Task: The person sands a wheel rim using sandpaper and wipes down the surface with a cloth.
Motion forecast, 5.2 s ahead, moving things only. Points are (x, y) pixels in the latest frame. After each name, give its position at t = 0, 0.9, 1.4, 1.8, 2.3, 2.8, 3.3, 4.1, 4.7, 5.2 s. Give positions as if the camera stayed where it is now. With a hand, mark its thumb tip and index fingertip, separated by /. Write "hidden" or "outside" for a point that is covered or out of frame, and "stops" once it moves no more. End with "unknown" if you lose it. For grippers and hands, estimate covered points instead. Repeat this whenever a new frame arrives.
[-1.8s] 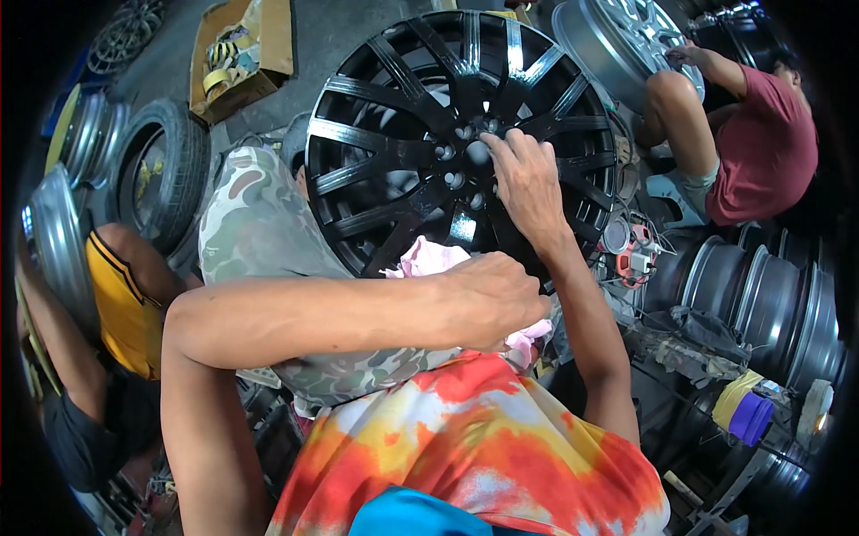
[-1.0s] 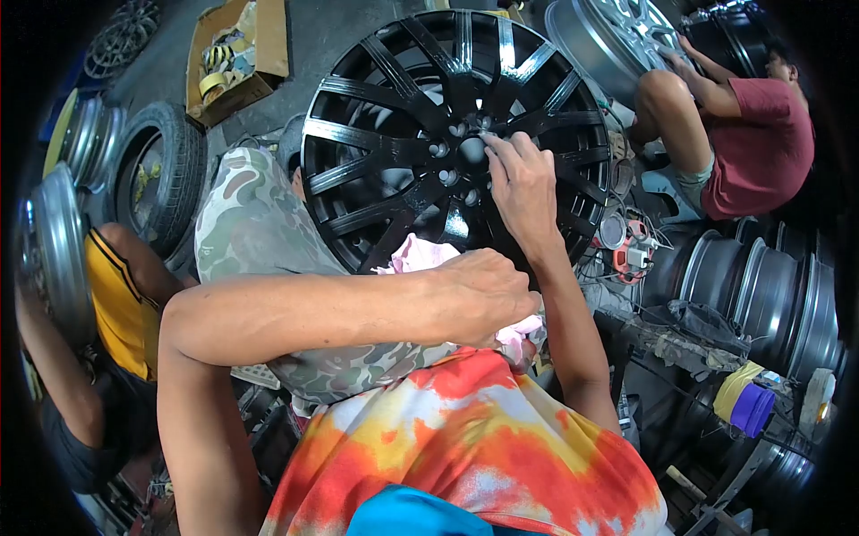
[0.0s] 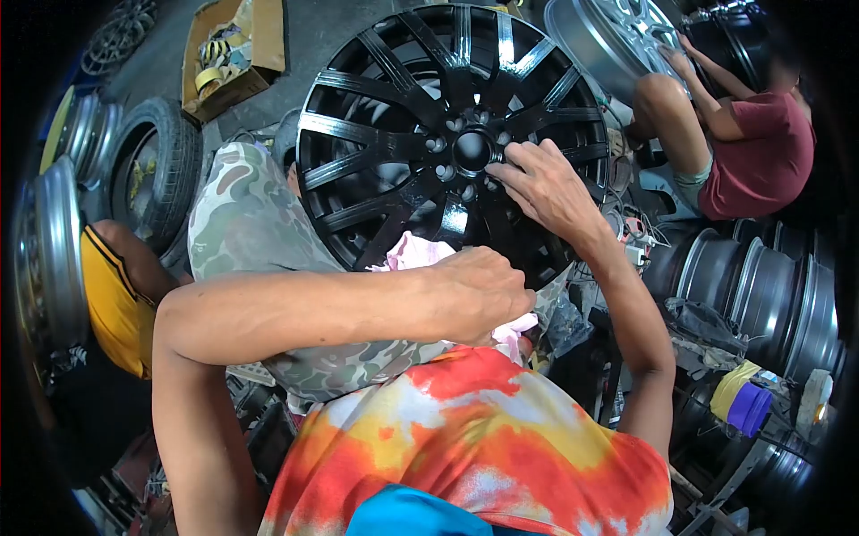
pink cloth: (450, 284) (448, 282) (447, 285) (446, 286) (444, 284) (412, 251) (443, 168) (426, 331) (429, 321) (425, 324)
small gray sandpaper piece: (497, 173) (493, 140) (494, 173) (508, 152) (463, 166) (509, 177) (581, 196) (516, 141) (493, 137) (493, 129)
left hand: (479, 319)/(502, 298) (477, 321)/(500, 295) (471, 325)/(499, 297) (474, 325)/(501, 299) (474, 322)/(498, 296) (463, 239)/(459, 208) (482, 170)/(502, 144) (462, 339)/(452, 316) (453, 326)/(454, 317) (457, 334)/(450, 312)
right hand: (512, 186)/(496, 166) (505, 155)/(492, 132) (494, 183)/(493, 168) (505, 161)/(501, 149) (476, 169)/(463, 154) (521, 182)/(510, 167) (576, 191)/(581, 179) (517, 151)/(519, 127) (497, 147)/(495, 125) (491, 141)/(493, 121)

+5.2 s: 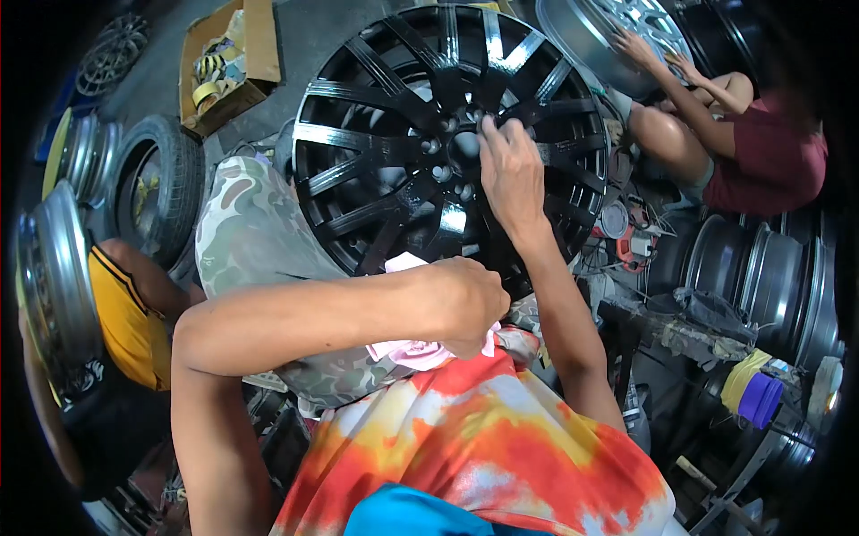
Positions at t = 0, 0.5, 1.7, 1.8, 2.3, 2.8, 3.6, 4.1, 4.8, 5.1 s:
small gray sandpaper piece: (486, 127) (447, 123) (450, 132) (439, 139) (450, 132) (449, 147) (435, 174) (428, 168) (442, 172) (448, 154)
right hand: (485, 139)/(486, 119) (455, 133)/(447, 112) (457, 149)/(444, 126) (456, 150)/(442, 128) (456, 147)/(444, 127) (463, 163)/(450, 139) (450, 185)/(433, 165) (450, 180)/(432, 159) (456, 184)/(443, 165) (464, 169)/(450, 149)

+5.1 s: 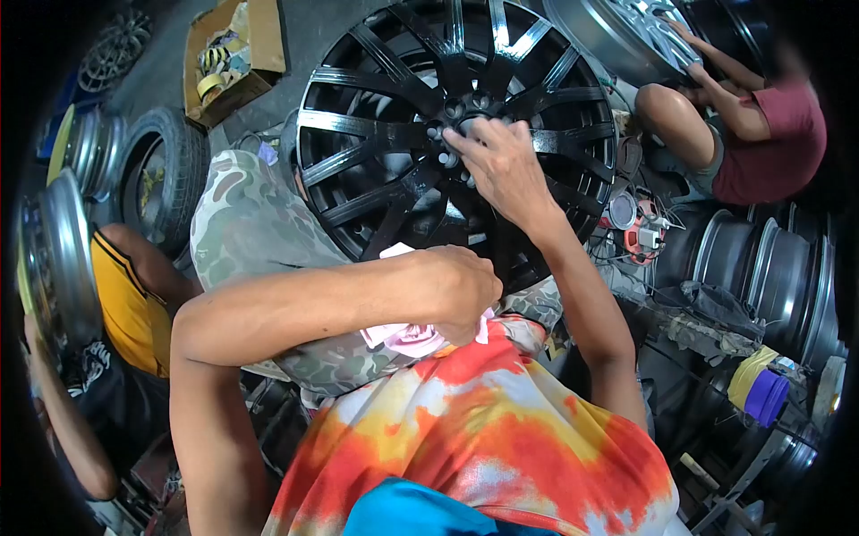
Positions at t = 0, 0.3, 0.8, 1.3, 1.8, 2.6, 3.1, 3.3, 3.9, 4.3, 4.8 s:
small gray sandpaper piece: (454, 139) (463, 182) (456, 182) (482, 163) (495, 177) (489, 172) (486, 191) (515, 195) (516, 169) (508, 156) (510, 136)
right hand: (470, 155)/(456, 134) (483, 193)/(461, 171) (483, 193)/(463, 174) (494, 180)/(476, 160) (511, 189)/(494, 169) (502, 187)/(493, 169) (491, 202)/(490, 190) (519, 198)/(519, 189) (517, 180)/(517, 160) (513, 172)/(511, 151) (514, 149)/(510, 129)

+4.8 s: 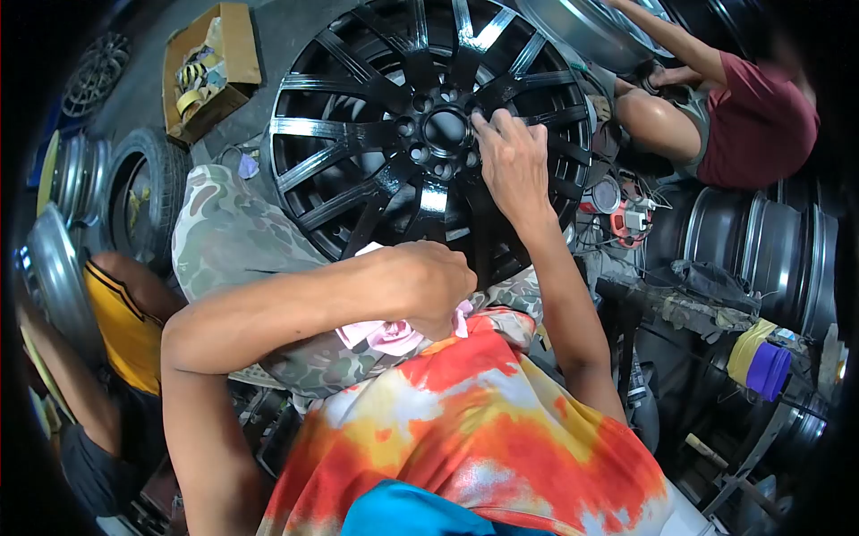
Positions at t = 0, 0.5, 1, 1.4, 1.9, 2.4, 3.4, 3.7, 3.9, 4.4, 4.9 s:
pink cloth: (395, 314) (391, 313) (395, 314) (393, 315) (395, 313) (398, 313) (440, 215) (452, 149) (453, 164) (371, 122) (282, 35)
small gray sandpaper piece: (479, 126) (472, 140) (469, 183) (492, 140) (483, 127) (486, 124) (556, 175) (597, 206) (605, 217) (524, 132) (476, 99)
left hand: (438, 323)/(425, 301) (432, 320)/(423, 297) (432, 322)/(421, 300) (433, 324)/(422, 303) (436, 324)/(424, 302) (438, 325)/(430, 301) (465, 195)/(467, 154) (480, 142)/(485, 116) (480, 163)/(482, 139) (365, 5)/(363, 2) outside
right hand: (484, 138)/(479, 119) (478, 146)/(473, 126) (472, 182)/(472, 170) (493, 146)/(495, 133) (482, 134)/(485, 119) (483, 134)/(486, 116) (548, 177)/(557, 169) (596, 190)/(586, 191) (606, 198)/(592, 194) (522, 132)/(525, 118) (478, 95)/(481, 90)

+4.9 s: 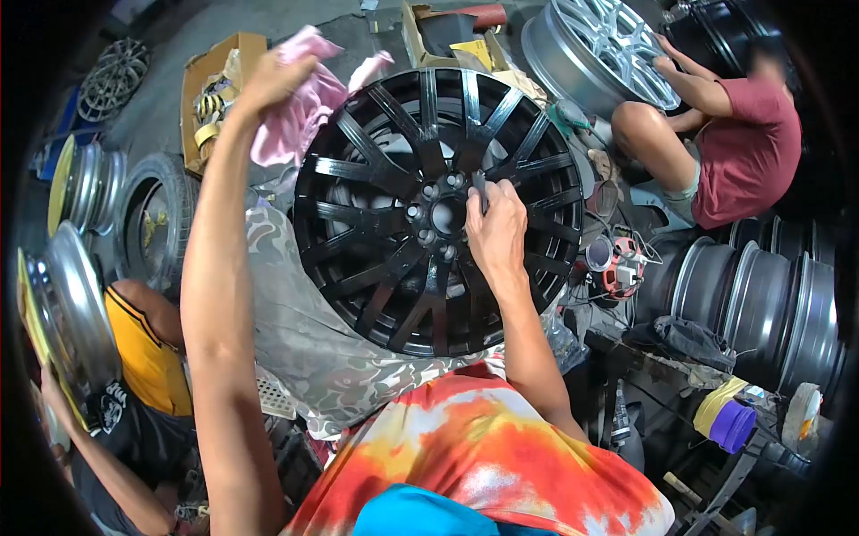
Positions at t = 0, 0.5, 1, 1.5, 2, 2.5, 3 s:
pink cloth: (302, 105) (313, 120) (306, 130) stops
small gray sandpaper piece: (479, 190) (482, 196) (456, 168) (448, 163) (447, 161) (447, 148) (456, 185)
left hand: (305, 54)/(311, 50) (371, 87)/(331, 106) (367, 79)/(338, 108) (365, 77)/(333, 102) (367, 76)/(336, 104) (367, 80)/(346, 102) (370, 78)/(338, 109)
right hand: (481, 188)/(484, 181) (476, 191)/(480, 200) (459, 175)/(458, 161) (455, 174)/(452, 161) (439, 166)/(447, 158) (440, 147)/(451, 159) (451, 188)/(453, 172)

